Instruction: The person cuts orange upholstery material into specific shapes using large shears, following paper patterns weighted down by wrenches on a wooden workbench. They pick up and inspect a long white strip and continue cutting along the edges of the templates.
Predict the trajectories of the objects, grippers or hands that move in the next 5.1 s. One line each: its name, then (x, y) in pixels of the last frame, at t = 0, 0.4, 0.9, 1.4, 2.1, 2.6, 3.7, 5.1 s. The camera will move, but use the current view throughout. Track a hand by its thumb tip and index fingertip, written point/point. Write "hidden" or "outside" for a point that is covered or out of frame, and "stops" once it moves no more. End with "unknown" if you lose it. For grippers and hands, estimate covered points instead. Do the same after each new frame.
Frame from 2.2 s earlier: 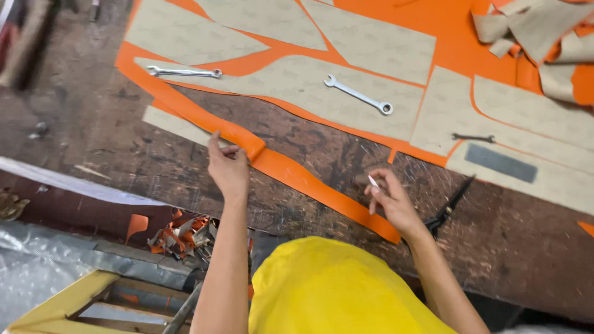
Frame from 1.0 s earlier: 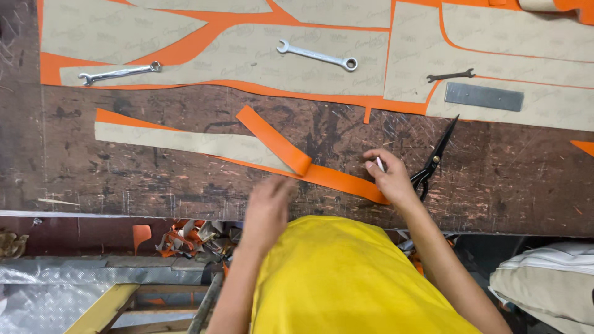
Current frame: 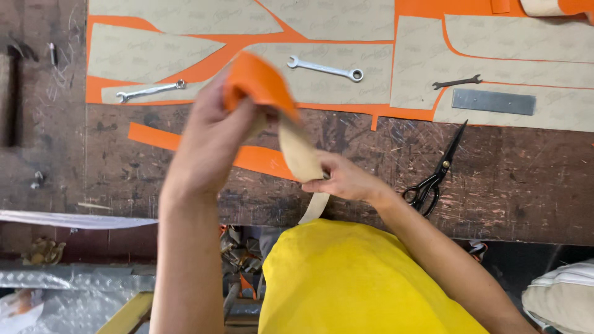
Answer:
orange upholstery strip with beige backing: (286, 121) (285, 192) (120, 182) (233, 178) (203, 162) stops
orange upholstery strip with beige backing: (258, 160) (258, 160) (258, 160) (289, 160) (349, 159) (335, 164) (268, 133) (268, 133)
white marking pencil: hidden hidden hidden hidden hidden (373, 188) (390, 154) hidden
left hand: (264, 92)/(275, 93) (171, 190)/(183, 166) (88, 196)/(105, 148) (209, 151)/(219, 117) (331, 186)/(336, 150) (338, 172)/(314, 126) (239, 155)/(225, 139) (303, 166)/(269, 125)
right hand: (302, 190)/(294, 168) (385, 202)/(376, 183) (338, 231)/(329, 223) (371, 190)/(379, 172) (432, 88)/(432, 78) (363, 198)/(351, 181) (379, 158)/(377, 155) (314, 159)/(293, 151)

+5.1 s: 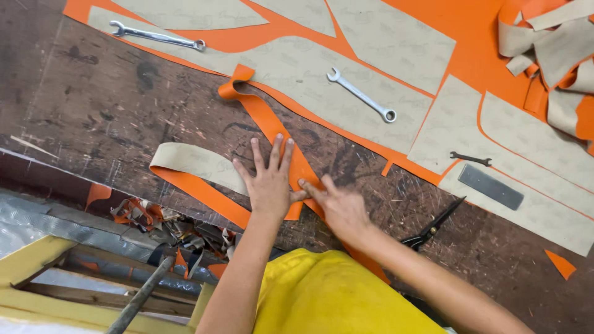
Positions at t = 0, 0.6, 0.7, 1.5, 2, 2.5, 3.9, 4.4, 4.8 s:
orange upholstery strip with beige backing: (204, 163) (204, 163) (204, 163) (204, 163) (204, 163) (210, 170) (320, 188) (319, 178) (290, 176)
left hand: (306, 197)/(287, 139) (302, 195)/(279, 138) (298, 191)/(278, 136) (303, 198)/(278, 139) (301, 199)/(276, 139) (289, 225)/(277, 198) (185, 61)/(169, 10) (307, 143)/(303, 114) (253, 151)/(249, 127)
right hand: (322, 198)/(303, 179) (309, 189)/(291, 168) (310, 192)/(292, 166) (305, 190)/(286, 153) (306, 203)/(293, 172) (308, 218)/(297, 194) (349, 252)/(341, 239) (357, 249)/(345, 234) (354, 251)/(345, 239)

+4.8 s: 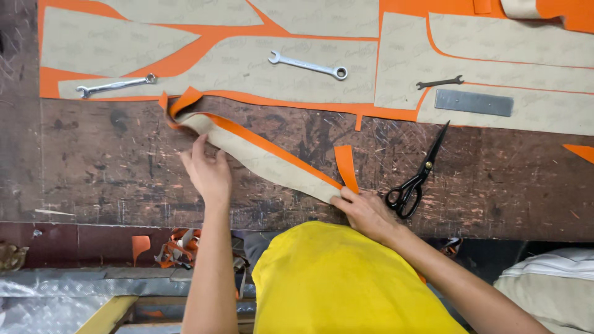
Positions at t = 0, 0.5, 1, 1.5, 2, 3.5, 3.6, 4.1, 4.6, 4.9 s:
orange upholstery strip with beige backing: (265, 164) (266, 166) (237, 176) (227, 182) (203, 172) stops
white marking pencil: hidden hidden hidden hidden (316, 185) (256, 144) (257, 145) (257, 150) (267, 158) (284, 156)
left hand: (220, 153)/(208, 135) (238, 155)/(239, 139) (211, 182)/(211, 174) (187, 184)/(184, 172) (265, 166)/(242, 142) (282, 176)/(237, 141) stops
right hand: (346, 208)/(333, 201) (325, 202)/(329, 175) (328, 205)/(326, 198) (321, 207)/(310, 188) (321, 189)/(310, 189) (260, 145)/(257, 144) (259, 144)/(255, 143) (261, 149)/(259, 148) (270, 157)/(265, 156) (278, 166)/(270, 164)

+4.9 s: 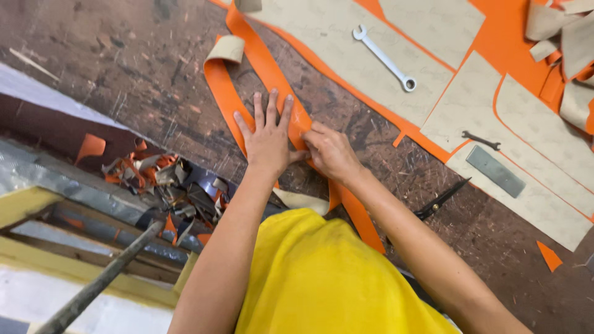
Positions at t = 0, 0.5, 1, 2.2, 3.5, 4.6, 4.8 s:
orange upholstery strip with beige backing: (229, 107) (229, 107) (256, 131) (462, 117) hidden hidden hidden
orange upholstery strip with beige backing: (299, 125) (299, 125) (299, 125) (427, 157) hidden hidden hidden
white marking pencil: (323, 135) (349, 146) (338, 185) (414, 222) (453, 215) (453, 223) (445, 222)
left hand: (305, 157)/(289, 92) (303, 147)/(282, 89) (238, 130)/(249, 121) (533, 52)/(569, 15) (458, 221)/(464, 213) (466, 227)/(481, 214) (463, 231)/(470, 220)
right hand: (311, 142)/(306, 137) (354, 167)/(342, 152) (339, 206)/(341, 202) (397, 217)/(399, 218) (444, 227)/(430, 210) (445, 230)/(427, 214) (434, 229)/(422, 214)

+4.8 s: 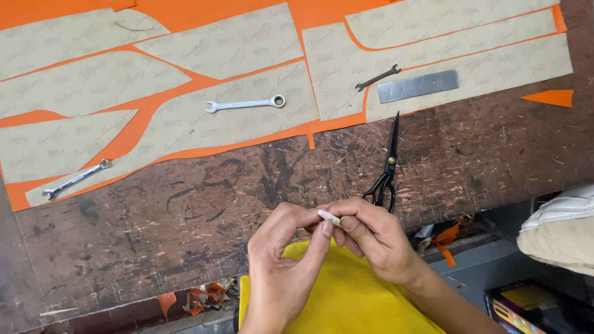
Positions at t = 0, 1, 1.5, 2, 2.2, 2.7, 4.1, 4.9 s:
white marking pencil: (330, 218) (336, 209) (354, 207) (366, 194) (371, 189) (382, 188) (396, 173) (386, 181)
thin white pencil-wrapper strip: hidden (326, 216) (333, 211) (341, 209) (345, 206) (346, 204) (338, 194) (314, 193)
left hand: (327, 226)/(324, 215) (321, 225)/(322, 220) (314, 225)/(312, 220) (311, 229)/(311, 226) (311, 228)/(310, 224) (304, 232)/(303, 226) (279, 224)/(277, 222) (247, 225)/(247, 224)
right hand: (343, 220)/(327, 216) (339, 210)/(326, 212) (347, 213)/(346, 204) (366, 196)/(354, 202) (371, 193)/(362, 196) (385, 186)/(370, 185) (396, 172)/(390, 172) (390, 167)/(374, 170)

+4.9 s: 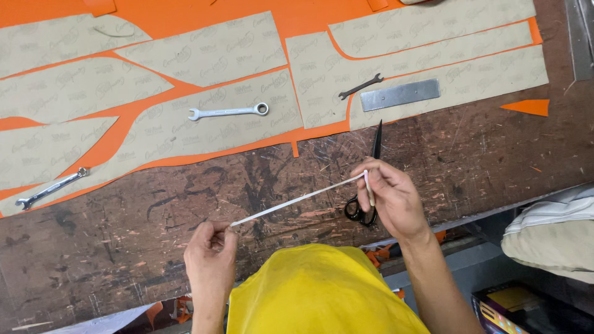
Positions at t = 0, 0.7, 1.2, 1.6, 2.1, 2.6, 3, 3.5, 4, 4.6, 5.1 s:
white marking pencil: (368, 187) (362, 186) (361, 189) (370, 173) (365, 171) (349, 167) (418, 155) (418, 160) (417, 157) (420, 160) (423, 165)
thin white pencil-wrapper strip: (297, 199) (283, 197) (275, 201) (196, 232) (177, 243) (157, 255) stops
pointed beige paper pattern: (45, 150) (45, 150) (45, 150) (45, 150) (45, 150) (45, 150) (45, 150) (45, 150) (33, 150) (32, 145) (31, 156)
left hand: (230, 231)/(229, 230) (206, 233)/(207, 232) (199, 237)/(198, 235) (185, 234)/(184, 232) (202, 217)/(196, 207) (227, 162)/(224, 151) (135, 140)/(104, 127) (134, 134)/(99, 130) (91, 141)/(43, 145) (91, 139)/(42, 143) (92, 135)/(46, 130)
right hand: (373, 173)/(357, 176) (366, 169)/(349, 172) (359, 168)/(351, 170) (365, 158)/(356, 169) (361, 170)/(352, 178) (336, 167)/(337, 163) (410, 150)/(412, 157) (413, 154)/(414, 160) (411, 155)/(413, 161) (416, 157)/(417, 163) (418, 162)/(420, 168)

